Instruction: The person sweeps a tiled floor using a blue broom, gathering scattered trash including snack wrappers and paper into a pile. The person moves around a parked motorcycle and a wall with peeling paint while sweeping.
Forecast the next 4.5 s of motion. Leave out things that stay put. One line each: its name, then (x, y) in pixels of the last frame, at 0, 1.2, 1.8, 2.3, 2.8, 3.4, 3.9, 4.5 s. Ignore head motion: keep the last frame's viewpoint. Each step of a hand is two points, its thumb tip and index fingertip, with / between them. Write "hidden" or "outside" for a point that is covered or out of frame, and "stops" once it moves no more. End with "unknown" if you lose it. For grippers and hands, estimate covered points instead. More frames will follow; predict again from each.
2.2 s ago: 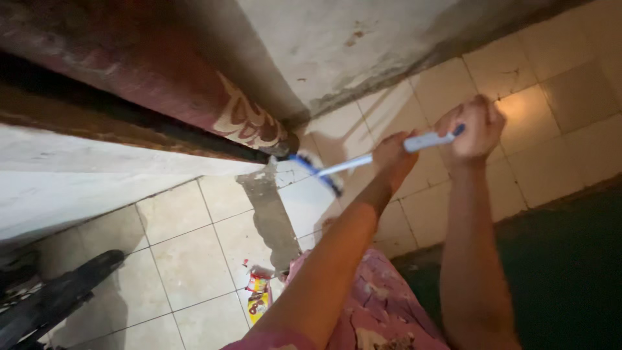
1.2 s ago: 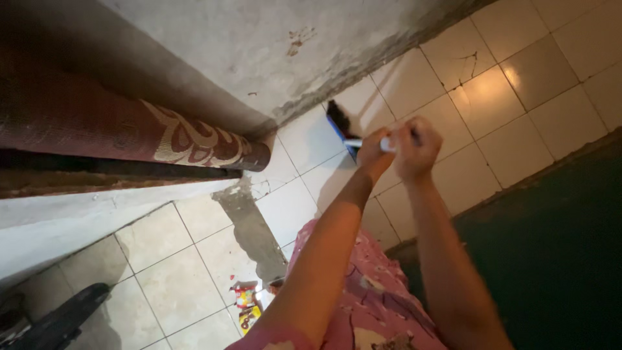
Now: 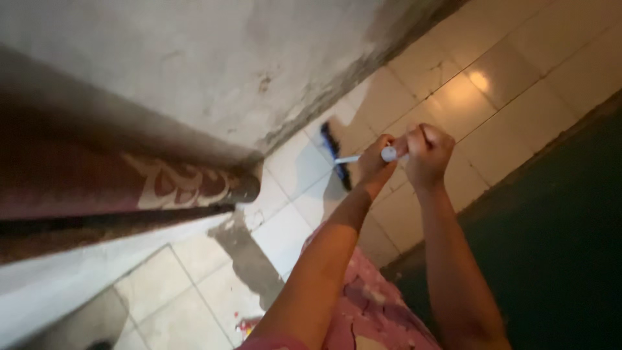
blue broom with white handle: (348, 159) (402, 109) (432, 91) (488, 102) (533, 134) (536, 169) (557, 135) (518, 215)
left hand: (394, 152)/(393, 142) (423, 142)/(424, 141) (447, 130)/(450, 123) (480, 150)/(485, 144) (512, 163)/(513, 169) (495, 194)/(495, 197) (509, 181)/(515, 180) (496, 238)/(502, 239)
right hand: (413, 125)/(409, 150) (442, 99)/(429, 112) (486, 98)/(472, 106) (538, 121)/(519, 129) (567, 124)/(550, 129) (563, 152)/(549, 155) (574, 158)/(561, 153) (588, 223)/(564, 216)

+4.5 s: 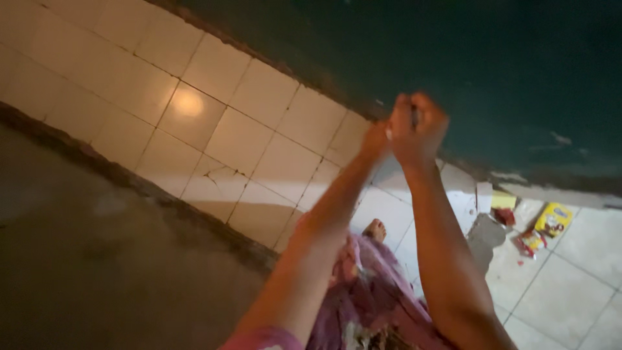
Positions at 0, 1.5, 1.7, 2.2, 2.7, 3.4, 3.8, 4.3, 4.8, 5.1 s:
blue broom with white handle: (391, 131) (447, 202) (492, 221) (410, 211) (411, 237) (360, 259) (374, 249) (377, 268) (412, 215) (373, 253)
left hand: (406, 126)/(402, 118) (482, 204)/(483, 196) (532, 223)/(536, 213) (438, 202)/(444, 186) (446, 220)/(448, 212) (373, 210)/(366, 204) (379, 200)/(375, 201) (374, 207)/(372, 212) (431, 170)/(424, 169) (393, 211)/(380, 208)
right hand: (402, 102)/(399, 119) (548, 221)/(536, 228) (588, 234)/(576, 241) (546, 218)/(534, 230) (489, 234)/(482, 244) (432, 222)/(431, 226) (414, 223)/(420, 228) (418, 223)/(423, 231) (472, 199)/(476, 200) (443, 226)/(444, 236)

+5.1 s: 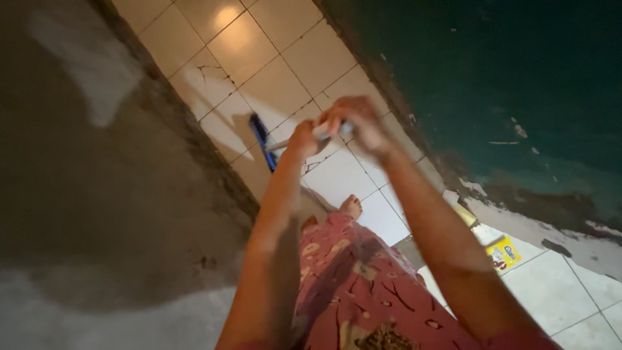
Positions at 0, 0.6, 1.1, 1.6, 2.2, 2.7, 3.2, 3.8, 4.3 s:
blue broom with white handle: (281, 146) (358, 108) (304, 99) (307, 34) (388, 96) (413, 143) (469, 171) (506, 259) (468, 181)
left hand: (331, 138)/(321, 131) (410, 114)/(402, 107) (350, 111)/(346, 101) (338, 73)/(335, 72) (384, 102)/(392, 110) (431, 176)/(430, 170) (486, 196)/(487, 201) (520, 257)/(521, 260) (465, 174)/(482, 182)
right hand: (335, 113)/(334, 128) (414, 106)/(415, 115) (328, 83)/(331, 87) (324, 33)/(324, 42) (385, 62)/(381, 64) (461, 161)/(455, 167) (510, 200)/(503, 211) (511, 254)/(511, 252) (521, 205)/(516, 216)

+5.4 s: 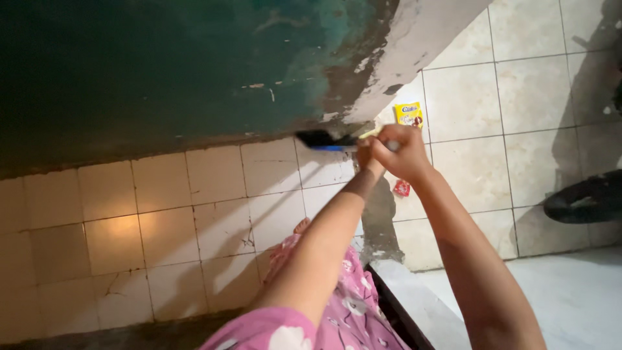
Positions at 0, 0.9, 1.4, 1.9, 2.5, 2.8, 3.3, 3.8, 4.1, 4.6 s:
blue broom with white handle: (340, 147) (295, 176) (369, 161) (336, 171) (396, 171) (373, 174) (386, 178) (394, 175) (416, 170) (402, 175)
left hand: (386, 132)/(385, 136) (344, 159)/(344, 156) (414, 165)/(417, 157) (385, 165)/(384, 166) (441, 182)/(445, 175) (422, 179)/(425, 175) (434, 190)/(439, 183) (443, 182)/(446, 175) (457, 183)/(462, 174) (440, 171)/(443, 165)
right hand: (375, 139)/(382, 145) (393, 136)/(384, 152) (444, 154)/(435, 169) (429, 152)/(421, 168) (484, 183)/(474, 204) (473, 175)/(463, 190) (494, 193)/(485, 214) (515, 180)/(506, 197) (514, 184)/(504, 204) (494, 158)/(484, 174)

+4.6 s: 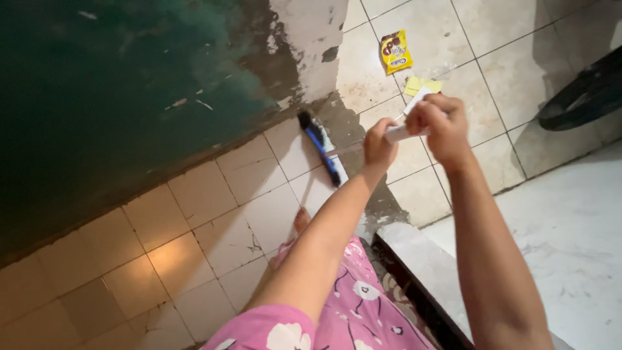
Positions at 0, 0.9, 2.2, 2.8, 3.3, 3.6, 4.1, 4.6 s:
blue broom with white handle: (352, 147) (389, 129) (463, 32) outside (393, 107) (392, 106) (443, 61) (337, 229)
left hand: (397, 127)/(398, 121) (431, 124)/(435, 115) (502, 34)/(504, 13) outside (414, 69)/(417, 64) (413, 78)/(412, 74) (461, 13)/outside (332, 168)/(331, 166)
right hand: (424, 103)/(420, 123) (498, 103)/(501, 129) outside outside outside/(500, 1) (462, 41)/(460, 52) outside (355, 134)/(364, 138)

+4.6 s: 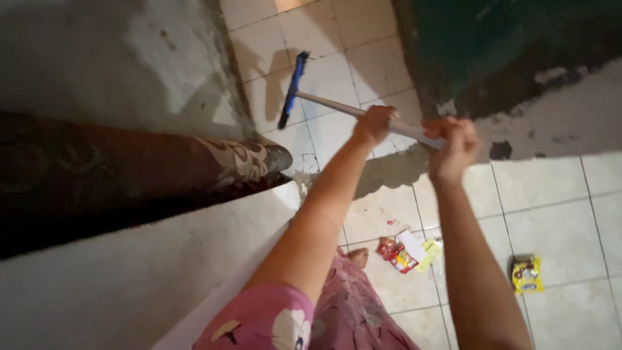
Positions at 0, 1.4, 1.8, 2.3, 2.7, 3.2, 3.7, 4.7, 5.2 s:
blue broom with white handle: (342, 108) (277, 95) (262, 73) (332, 72) (315, 52) (405, 52) (463, 120) (489, 189) (460, 210)
left hand: (394, 121)/(395, 121) (316, 96)/(316, 91) (304, 77)/(307, 75) (372, 85)/(380, 75) (354, 80)/(352, 78) (436, 74)/(438, 77) (460, 137)/(467, 132) (481, 191)/(478, 190) (457, 200)/(454, 196)
right hand: (452, 123)/(445, 132) (311, 64)/(314, 78) (295, 36)/(302, 53) (376, 32)/(380, 45) (340, 59)/(342, 64) (436, 31)/(436, 45) (497, 83)/(492, 94) (541, 192)/(530, 202) (500, 223)/(494, 233)

